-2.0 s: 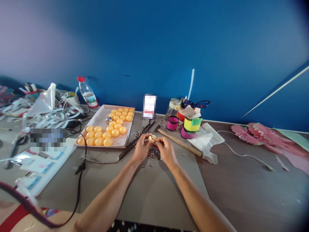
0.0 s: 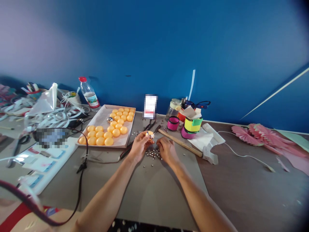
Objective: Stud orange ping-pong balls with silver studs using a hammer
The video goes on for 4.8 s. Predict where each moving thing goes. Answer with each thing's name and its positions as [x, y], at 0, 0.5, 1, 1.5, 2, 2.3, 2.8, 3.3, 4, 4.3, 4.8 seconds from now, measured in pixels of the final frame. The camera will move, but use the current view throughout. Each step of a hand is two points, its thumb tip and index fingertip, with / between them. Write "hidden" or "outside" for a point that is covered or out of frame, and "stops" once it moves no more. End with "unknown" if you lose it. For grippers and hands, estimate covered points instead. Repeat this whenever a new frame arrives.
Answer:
left hand: [150, 135]/[150, 134] [150, 135]/[150, 133] [155, 139]/[154, 135] [156, 141]/[155, 136] [156, 140]/[156, 137] [157, 141]/[155, 136] [155, 139]/[156, 137] [151, 136]/[152, 133] [150, 135]/[151, 133] [150, 135]/[150, 133] [153, 138]/[154, 135]
right hand: [160, 143]/[156, 146] [160, 139]/[161, 140] [161, 139]/[162, 139] [158, 141]/[159, 141] [159, 141]/[160, 142] [158, 140]/[160, 142] [162, 138]/[163, 140] [159, 147]/[156, 146] [157, 148]/[155, 149] [159, 141]/[160, 142] [158, 141]/[158, 141]

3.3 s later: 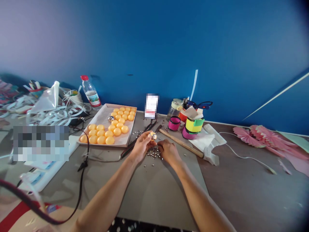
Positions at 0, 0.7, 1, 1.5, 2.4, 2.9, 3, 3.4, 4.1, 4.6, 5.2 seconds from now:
left hand: [152, 135]/[153, 133] [151, 135]/[152, 132] [151, 135]/[152, 132] [155, 137]/[155, 134] [157, 140]/[155, 135] [157, 139]/[156, 136] [154, 137]/[154, 133] [154, 137]/[153, 132] [154, 136]/[154, 132] [153, 136]/[153, 131] [156, 139]/[154, 133]
right hand: [160, 147]/[157, 146] [158, 148]/[156, 149] [160, 141]/[161, 141] [159, 141]/[160, 140] [159, 142]/[159, 143] [160, 139]/[162, 141] [162, 138]/[161, 140] [159, 147]/[157, 147] [157, 148]/[154, 149] [159, 141]/[158, 142] [161, 140]/[161, 140]

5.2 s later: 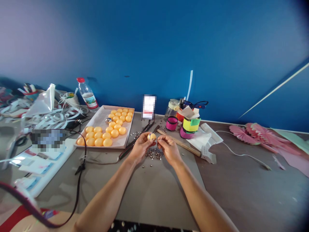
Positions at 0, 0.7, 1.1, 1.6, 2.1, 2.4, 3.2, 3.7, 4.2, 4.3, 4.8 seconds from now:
left hand: [153, 140]/[152, 134] [156, 142]/[154, 135] [156, 141]/[154, 135] [148, 135]/[149, 130] [147, 134]/[148, 128] [146, 134]/[148, 129] [151, 138]/[151, 131] [154, 141]/[154, 133] [156, 142]/[155, 135] [157, 142]/[155, 136] [147, 135]/[147, 129]
right hand: [159, 140]/[159, 141] [157, 141]/[158, 142] [160, 139]/[160, 140] [157, 148]/[154, 148] [153, 150]/[151, 149] [154, 147]/[152, 150] [160, 140]/[161, 140] [156, 141]/[157, 143] [156, 141]/[157, 144] [156, 141]/[158, 143] [157, 142]/[156, 140]

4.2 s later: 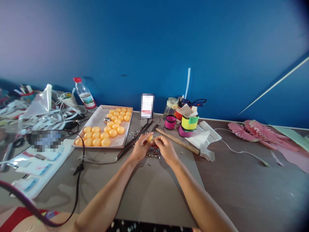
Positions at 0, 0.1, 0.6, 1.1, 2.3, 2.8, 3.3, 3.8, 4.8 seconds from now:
partly studded orange ping-pong ball: [151, 139] [151, 138] [146, 134] [146, 133] [151, 137] [151, 138] [152, 139] [148, 136] [136, 133]
wooden-handled hammer: [175, 140] [175, 140] [175, 140] [175, 140] [175, 140] [175, 140] [175, 140] [175, 140] [162, 136]
left hand: [155, 141]/[153, 134] [155, 141]/[154, 135] [146, 134]/[145, 128] [145, 134]/[145, 128] [152, 139]/[153, 133] [153, 140]/[153, 133] [155, 141]/[154, 134] [147, 135]/[149, 131] [129, 129]/[139, 133]
right hand: [154, 140]/[155, 143] [154, 140]/[156, 142] [156, 141]/[155, 139] [155, 147]/[153, 149] [155, 139]/[156, 140] [156, 139]/[157, 141] [155, 140]/[158, 140] [172, 138]/[172, 132] [165, 139]/[162, 135]

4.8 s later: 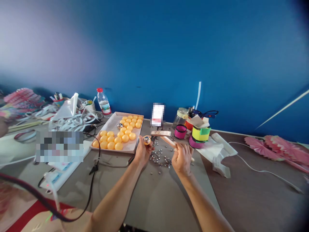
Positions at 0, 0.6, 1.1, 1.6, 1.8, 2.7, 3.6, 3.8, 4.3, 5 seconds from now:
partly studded orange ping-pong ball: [147, 140] [145, 141] [145, 140] [145, 139] [145, 140] [145, 141] [150, 139] [151, 140] [154, 141] [156, 142]
wooden-handled hammer: [172, 144] [171, 147] [167, 147] [171, 144] [169, 147] [168, 147] [183, 147] [184, 148] stops
left hand: [140, 135]/[150, 139] [138, 135]/[146, 141] [137, 134]/[146, 140] [138, 134]/[146, 141] [139, 134]/[146, 141] [140, 134]/[148, 141] [147, 137]/[150, 134] [149, 138]/[151, 136] [152, 139]/[154, 137] [155, 141]/[156, 136]
right hand: [175, 148]/[172, 143] [174, 148]/[170, 144] [172, 149]/[167, 146] [174, 148]/[170, 144] [172, 148]/[168, 145] [172, 148]/[168, 145] [181, 145]/[179, 142] [180, 146]/[179, 144] [173, 151]/[169, 150] [174, 148]/[169, 147]

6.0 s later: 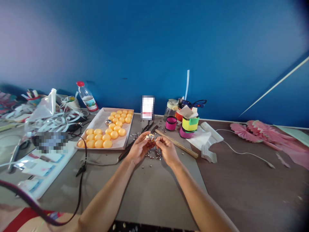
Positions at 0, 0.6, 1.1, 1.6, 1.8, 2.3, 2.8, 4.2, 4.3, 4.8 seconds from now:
left hand: [149, 139]/[150, 133] [151, 140]/[152, 135] [151, 140]/[153, 134] [147, 137]/[148, 132] [146, 136]/[146, 131] [148, 137]/[149, 135] [152, 139]/[151, 135] [144, 134]/[144, 133] stops
right hand: [156, 142]/[157, 142] [156, 142]/[158, 143] [157, 139]/[159, 142] [158, 148]/[156, 147] [159, 147]/[156, 150] [157, 141]/[157, 142] [157, 140]/[156, 140] [151, 152]/[150, 150] [151, 151]/[150, 153] [155, 149]/[153, 152]

